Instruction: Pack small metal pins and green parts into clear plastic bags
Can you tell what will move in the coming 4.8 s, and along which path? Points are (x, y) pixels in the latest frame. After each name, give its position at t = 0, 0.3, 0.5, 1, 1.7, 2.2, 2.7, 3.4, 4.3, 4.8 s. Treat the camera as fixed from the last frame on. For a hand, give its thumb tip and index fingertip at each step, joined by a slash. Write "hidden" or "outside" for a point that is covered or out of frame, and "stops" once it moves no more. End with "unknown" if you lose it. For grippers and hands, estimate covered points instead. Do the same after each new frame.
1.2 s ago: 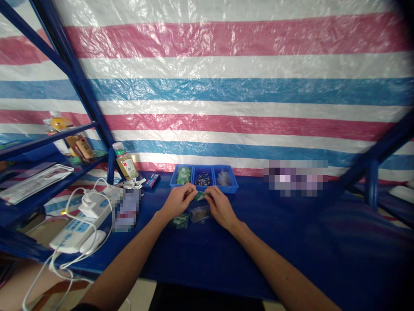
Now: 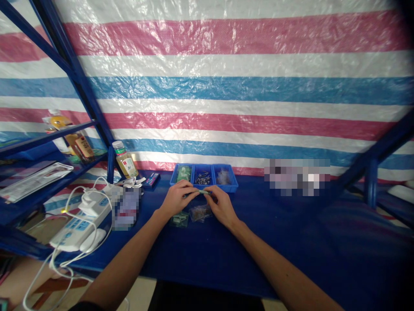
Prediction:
small clear bag of green parts: (201, 192) (202, 189) (202, 189) (201, 190) (202, 192) (201, 190) (201, 190) (200, 189) (186, 175) hidden
left hand: (198, 194)/(199, 192) (198, 193)/(194, 193) (195, 192)/(198, 191) (196, 192)/(197, 192) (196, 192)/(200, 191) (195, 191)/(199, 190) (196, 192)/(197, 192) (195, 190)/(196, 190) (189, 174)/(192, 171) (187, 179)/(191, 171)
right hand: (207, 196)/(203, 194) (206, 195)/(206, 197) (206, 194)/(209, 186) (210, 191)/(206, 191) (208, 192)/(209, 189) (209, 192)/(204, 189) (207, 192)/(208, 191) (210, 190)/(205, 187) (208, 192)/(205, 190) (208, 192)/(205, 194)

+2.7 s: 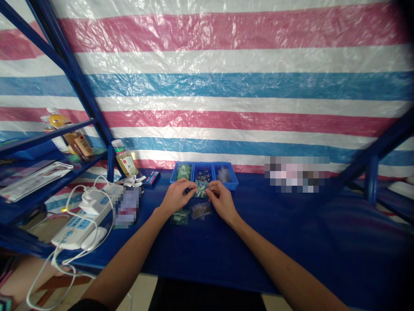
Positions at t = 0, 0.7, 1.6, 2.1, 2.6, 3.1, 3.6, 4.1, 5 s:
small clear bag of green parts: (201, 188) (200, 187) (186, 174) hidden hidden hidden hidden hidden hidden
small clear bag of metal parts: (201, 209) (201, 209) (201, 209) (201, 209) (200, 208) (202, 203) (204, 196) stops
left hand: (196, 190)/(197, 190) (195, 188)/(196, 188) (189, 172)/(192, 169) (188, 177)/(191, 170) (187, 173)/(193, 165) (202, 198)/(203, 195) (200, 191)/(202, 191) (201, 194)/(204, 191) (197, 191)/(204, 189)
right hand: (207, 190)/(208, 189) (210, 188)/(205, 185) (208, 189)/(206, 188) (208, 190)/(205, 192) (199, 220)/(200, 206) (204, 206)/(203, 204) (205, 192)/(208, 192) (205, 192)/(205, 191) (208, 190)/(206, 190)

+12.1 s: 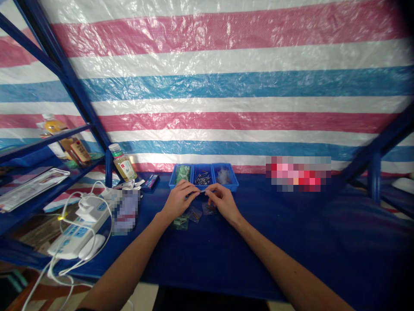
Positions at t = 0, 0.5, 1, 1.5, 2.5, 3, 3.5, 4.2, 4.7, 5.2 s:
small clear bag of metal parts: (203, 192) (203, 191) (204, 191) (204, 191) (221, 177) hidden hidden hidden hidden hidden
right hand: (206, 192)/(207, 192) (206, 191)/(208, 194) (207, 192)/(208, 187) (208, 191)/(206, 190) (220, 181)/(220, 174) (211, 190)/(210, 189) (206, 202)/(204, 203) (206, 203)/(203, 204) (201, 202)/(198, 199) (202, 200)/(199, 202)

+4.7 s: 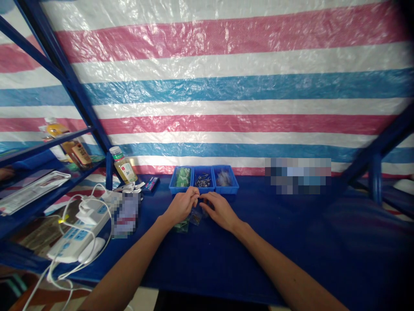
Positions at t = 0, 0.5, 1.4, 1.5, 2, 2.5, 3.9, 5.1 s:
right hand: (202, 205)/(199, 201) (203, 202)/(199, 204) (207, 198)/(204, 199) (206, 198)/(205, 200) (204, 200)/(203, 203) (206, 200)/(202, 203) (206, 199)/(204, 203) (208, 196)/(207, 200)

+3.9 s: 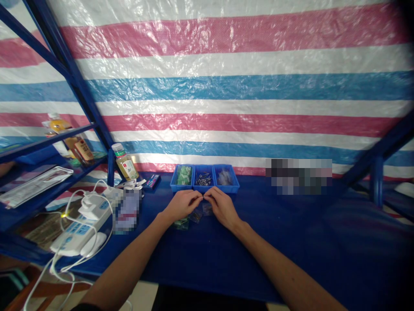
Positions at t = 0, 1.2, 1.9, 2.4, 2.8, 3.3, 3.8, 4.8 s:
small metal pin: (203, 197) (204, 195) (204, 193) (204, 195) (202, 180) hidden hidden hidden
left hand: (202, 200)/(202, 202) (200, 197)/(200, 200) (199, 196)/(199, 199) (200, 197)/(200, 201) (199, 182)/(200, 181) (189, 196)/(190, 196) (193, 200)/(195, 199) (192, 195)/(194, 196)
right hand: (206, 197)/(204, 201) (208, 194)/(207, 198) (210, 194)/(207, 193) (211, 192)/(212, 201) (215, 189)/(215, 202) (207, 199)/(208, 203) (197, 222)/(199, 209) (181, 232)/(179, 232)

